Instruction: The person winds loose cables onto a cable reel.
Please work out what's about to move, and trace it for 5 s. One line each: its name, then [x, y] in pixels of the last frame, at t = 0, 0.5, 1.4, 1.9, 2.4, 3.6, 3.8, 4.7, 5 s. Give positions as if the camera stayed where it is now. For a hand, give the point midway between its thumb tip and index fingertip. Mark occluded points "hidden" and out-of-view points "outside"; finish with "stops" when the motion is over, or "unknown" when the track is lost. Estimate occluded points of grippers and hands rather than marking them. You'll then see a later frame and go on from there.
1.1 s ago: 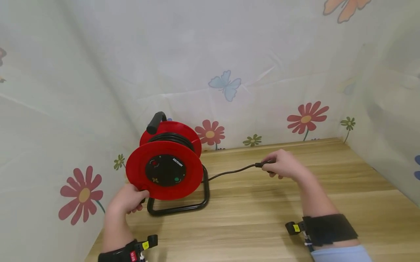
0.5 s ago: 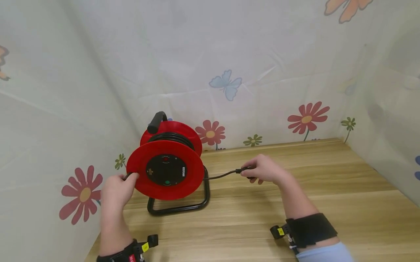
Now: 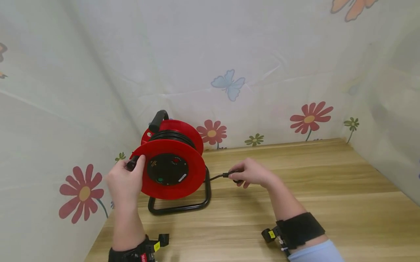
red cable reel: [169, 164] [169, 163] [170, 163] [170, 163] [170, 164] [171, 173] [171, 173] [169, 164] [169, 164]
black power cable with plug: [224, 175] [215, 181] [208, 186] [195, 196] [192, 198] [154, 214] [149, 211] hidden hidden
left hand: [145, 159] [157, 150] [172, 148] [179, 148] [186, 151] [210, 180] [211, 184] [200, 195] [194, 198]
right hand: [232, 175] [220, 180] [210, 184] [214, 172] [216, 141] [216, 154] [216, 155] [211, 150] [211, 150]

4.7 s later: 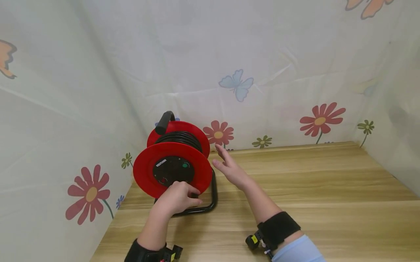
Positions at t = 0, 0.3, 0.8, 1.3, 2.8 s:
black power cable with plug: hidden hidden hidden [142, 150] [162, 140]
left hand: [206, 198] [200, 200] [188, 202] [174, 201] unknown

